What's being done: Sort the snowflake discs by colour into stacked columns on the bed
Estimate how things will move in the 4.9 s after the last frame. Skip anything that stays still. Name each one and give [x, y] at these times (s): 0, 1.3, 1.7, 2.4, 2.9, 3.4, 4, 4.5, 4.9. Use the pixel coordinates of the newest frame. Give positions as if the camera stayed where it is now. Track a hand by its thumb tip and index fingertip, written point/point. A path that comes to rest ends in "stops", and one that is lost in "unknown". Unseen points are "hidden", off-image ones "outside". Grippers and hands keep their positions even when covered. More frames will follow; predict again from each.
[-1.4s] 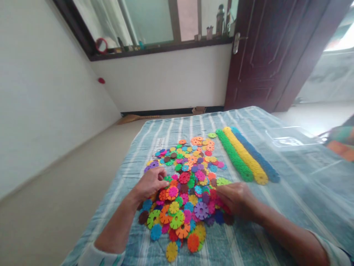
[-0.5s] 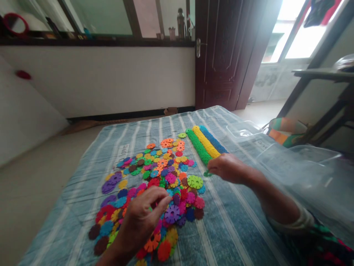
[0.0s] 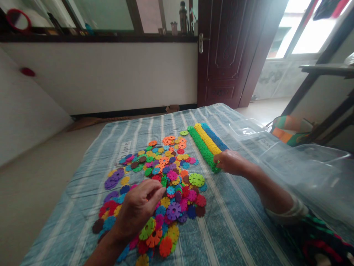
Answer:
small green snowflake disc: hidden hidden hidden hidden [139, 181] [168, 177] [209, 171] [218, 171] hidden
left hand: [165, 190]/[163, 196] [140, 175]/[138, 171] [140, 174]/[140, 178] [138, 183]/[138, 184] [132, 187]/[134, 187] [144, 170]/[143, 181] [185, 187]/[186, 191] [183, 188]/[184, 193] [176, 182]/[176, 187]
right hand: [220, 166]/[217, 167] [203, 186]/[206, 189] [201, 184]/[207, 189] [200, 184]/[206, 188] [200, 183]/[205, 186] [197, 182]/[198, 183] [215, 170]/[217, 175] [224, 165]/[225, 169] [221, 172]/[220, 170]

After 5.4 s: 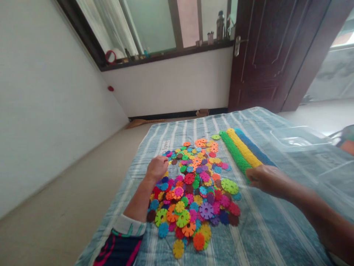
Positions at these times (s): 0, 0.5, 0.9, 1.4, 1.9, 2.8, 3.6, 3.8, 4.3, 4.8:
small green snowflake disc: hidden hidden [180, 160] [219, 186] [253, 179] hidden hidden hidden hidden hidden
small green snowflake disc: hidden hidden hidden hidden hidden hidden hidden [176, 156] [174, 158] [220, 183]
left hand: [166, 162]/[169, 165] [176, 162]/[181, 161] [181, 163]/[178, 164] [218, 187]/[217, 190] [192, 164]/[190, 168] [172, 161]/[175, 158] [174, 160]/[176, 155] [173, 160]/[177, 154] [176, 161]/[178, 161] [217, 185]/[221, 190]
right hand: [254, 182]/[256, 185] [247, 186]/[248, 188] [239, 184]/[240, 187] [223, 188]/[221, 192] [257, 177]/[256, 179] [248, 180]/[252, 182] [243, 182]/[248, 185] [243, 182]/[248, 186] [238, 182]/[238, 183] [228, 184]/[228, 190]

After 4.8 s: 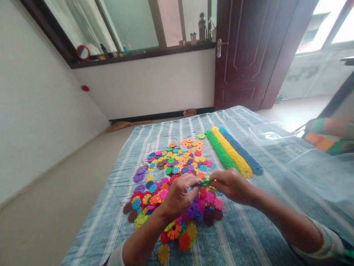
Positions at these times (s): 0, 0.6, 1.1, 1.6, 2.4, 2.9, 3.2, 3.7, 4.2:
small green snowflake disc: [204, 183] [235, 176] [232, 176] [234, 177] hidden hidden hidden hidden hidden
left hand: [200, 185]/[205, 189] [182, 172]/[184, 174] [180, 172]/[181, 174] [172, 173]/[174, 175] [168, 176]/[170, 175] [171, 172]/[169, 172] [161, 161]/[161, 163] [167, 159]/[167, 161] [177, 157]/[175, 158]
right hand: [212, 183]/[211, 189] [241, 172]/[240, 176] [239, 178]/[228, 175] [240, 180]/[230, 179] [223, 197]/[214, 202] [219, 201]/[216, 211] stops

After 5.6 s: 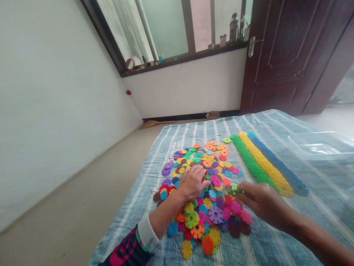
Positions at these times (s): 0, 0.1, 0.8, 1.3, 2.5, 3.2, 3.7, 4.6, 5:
small green snowflake disc: [233, 192] [232, 194] [232, 196] [232, 196] [241, 195] [273, 190] [273, 191] hidden hidden
large purple snowflake disc: [216, 215] [216, 215] [216, 215] [216, 215] [216, 215] hidden hidden [192, 179] [192, 178]
left hand: [210, 183]/[207, 173] [202, 174]/[200, 168] [201, 170]/[198, 167] [202, 168]/[204, 167] [214, 201]/[215, 189] [229, 210]/[231, 194] [215, 195]/[214, 184] [193, 181]/[195, 177] [218, 208]/[225, 202]
right hand: [237, 193]/[245, 204] [237, 195]/[242, 205] [237, 197]/[240, 206] [237, 198]/[243, 208] [245, 201]/[252, 209] [281, 191]/[286, 199] [281, 189]/[277, 184] [251, 211]/[255, 219] [245, 213]/[243, 218]

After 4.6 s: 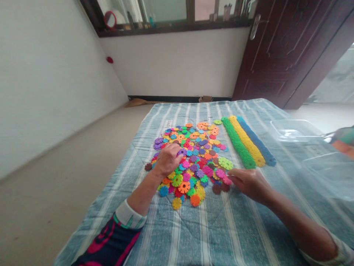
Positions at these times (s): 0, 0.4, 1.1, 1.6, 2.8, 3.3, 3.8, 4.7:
left hand: [182, 154]/[184, 152] [202, 176]/[209, 171] [178, 154]/[180, 153] [167, 150]/[169, 149] [159, 148]/[163, 150] stops
right hand: [230, 176]/[231, 183] [224, 178]/[222, 183] [208, 182]/[210, 188] [192, 161]/[192, 162] [181, 170]/[179, 166] [176, 176]/[175, 171] [171, 178]/[171, 175] [177, 170]/[177, 168]

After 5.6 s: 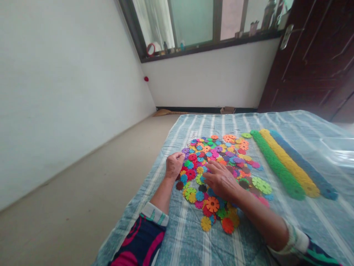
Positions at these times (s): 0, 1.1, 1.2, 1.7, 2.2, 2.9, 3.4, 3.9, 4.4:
lime green snowflake disc: [200, 180] [201, 178] [201, 178] [201, 179] [209, 172] [295, 182] [295, 185] [294, 184] hidden
right hand: [206, 179]/[205, 181] [201, 184]/[204, 177] [201, 184]/[203, 177] [202, 182]/[203, 175] [209, 171]/[213, 176] [300, 181]/[299, 185] [300, 183]/[300, 183] [299, 189]/[301, 187] [279, 183]/[282, 183]

